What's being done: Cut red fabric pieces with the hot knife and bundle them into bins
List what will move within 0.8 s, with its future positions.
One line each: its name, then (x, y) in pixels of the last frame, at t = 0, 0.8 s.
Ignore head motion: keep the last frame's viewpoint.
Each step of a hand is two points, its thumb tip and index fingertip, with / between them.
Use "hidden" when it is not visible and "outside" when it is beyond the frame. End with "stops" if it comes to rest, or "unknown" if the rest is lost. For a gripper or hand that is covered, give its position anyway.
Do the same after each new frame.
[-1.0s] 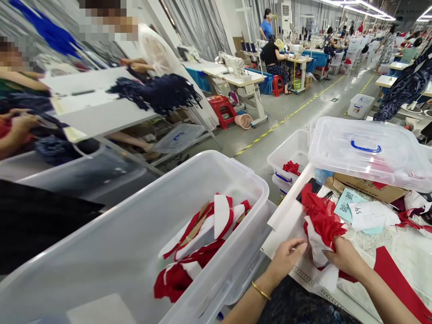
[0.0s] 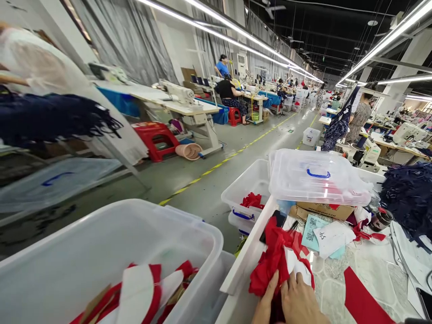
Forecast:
left hand: (274, 274)/(283, 270) (276, 258)/(283, 254)
right hand: (276, 323)/(279, 280) (287, 307)/(287, 274)

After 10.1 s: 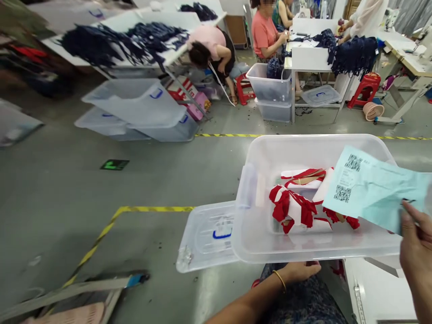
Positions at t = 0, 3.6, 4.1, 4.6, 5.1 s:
light blue QR code ticket: (375, 191) (218, 248) hidden hidden hidden
right hand: (392, 212)/(390, 204) (354, 284)/(352, 275) (374, 317)/(366, 302) outside outside

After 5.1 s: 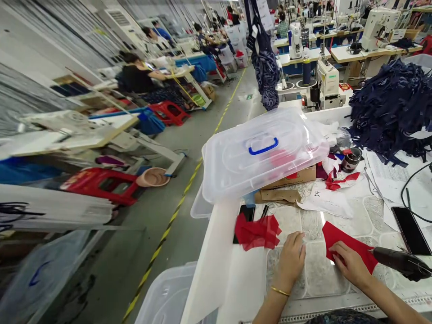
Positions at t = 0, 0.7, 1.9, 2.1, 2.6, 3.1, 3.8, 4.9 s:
white paper pattern marked 54: (325, 200) (325, 200) (327, 222) (325, 222) (322, 222) (319, 227) (294, 252) (291, 235)
left hand: (300, 243)/(305, 233) (298, 211)/(304, 203) (296, 230)/(302, 224) (295, 234)/(300, 225) (296, 246)/(298, 235) (306, 247)/(310, 245) (296, 243)/(296, 238) (286, 238)/(288, 241)
right hand: (335, 253)/(328, 253) (326, 239)/(320, 238) (317, 246)/(322, 228) (317, 247)/(322, 228) (316, 248)/(321, 229) (313, 258)/(315, 233) (311, 263)/(308, 243) (323, 247)/(324, 249)

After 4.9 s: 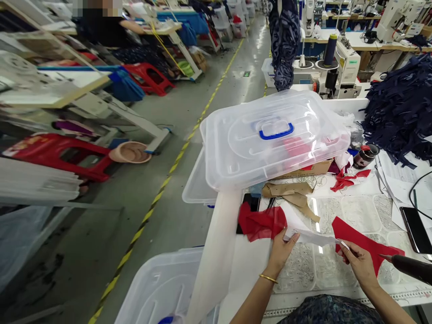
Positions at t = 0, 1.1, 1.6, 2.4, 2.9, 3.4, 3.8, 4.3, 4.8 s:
white paper pattern marked 54: (304, 229) (304, 232) (289, 233) (296, 255) (295, 254) (266, 278) (253, 269) (252, 273) hidden
solid red fabric panel: (363, 246) (363, 246) (361, 245) (346, 241) (338, 240) (340, 241) (341, 245) stops
sheer red mesh piece: hidden hidden hidden hidden hidden hidden hidden (270, 226) (289, 234)
left hand: (299, 232)/(297, 235) (301, 235)/(303, 241) (293, 231)/(291, 228) (300, 250)/(299, 246) (298, 254)/(297, 251) (267, 274)/(265, 269) (252, 270)/(242, 267) (250, 275)/(240, 271) unknown
right hand: (340, 243)/(335, 244) (338, 258)/(329, 253) (338, 254)/(330, 243) (330, 268)/(320, 254) (335, 257)/(326, 253) (336, 256)/(330, 252) (302, 252)/(292, 249) (296, 248)/(287, 237) (326, 255)/(317, 246)

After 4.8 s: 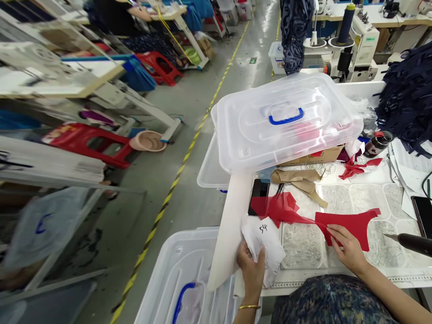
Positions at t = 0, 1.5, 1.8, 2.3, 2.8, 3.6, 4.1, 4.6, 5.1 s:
sheer red mesh piece: (297, 217) (339, 223) (350, 225) (363, 242) (368, 244) (364, 252) (350, 232) (349, 230) (348, 229)
right hand: (333, 237)/(324, 228) (384, 228)/(381, 219) (389, 227)/(386, 221) (406, 236)/(403, 232) (410, 243)/(407, 242) (418, 248)/(417, 251) (390, 220)/(388, 221) (387, 216)/(384, 217) (383, 210)/(387, 223)

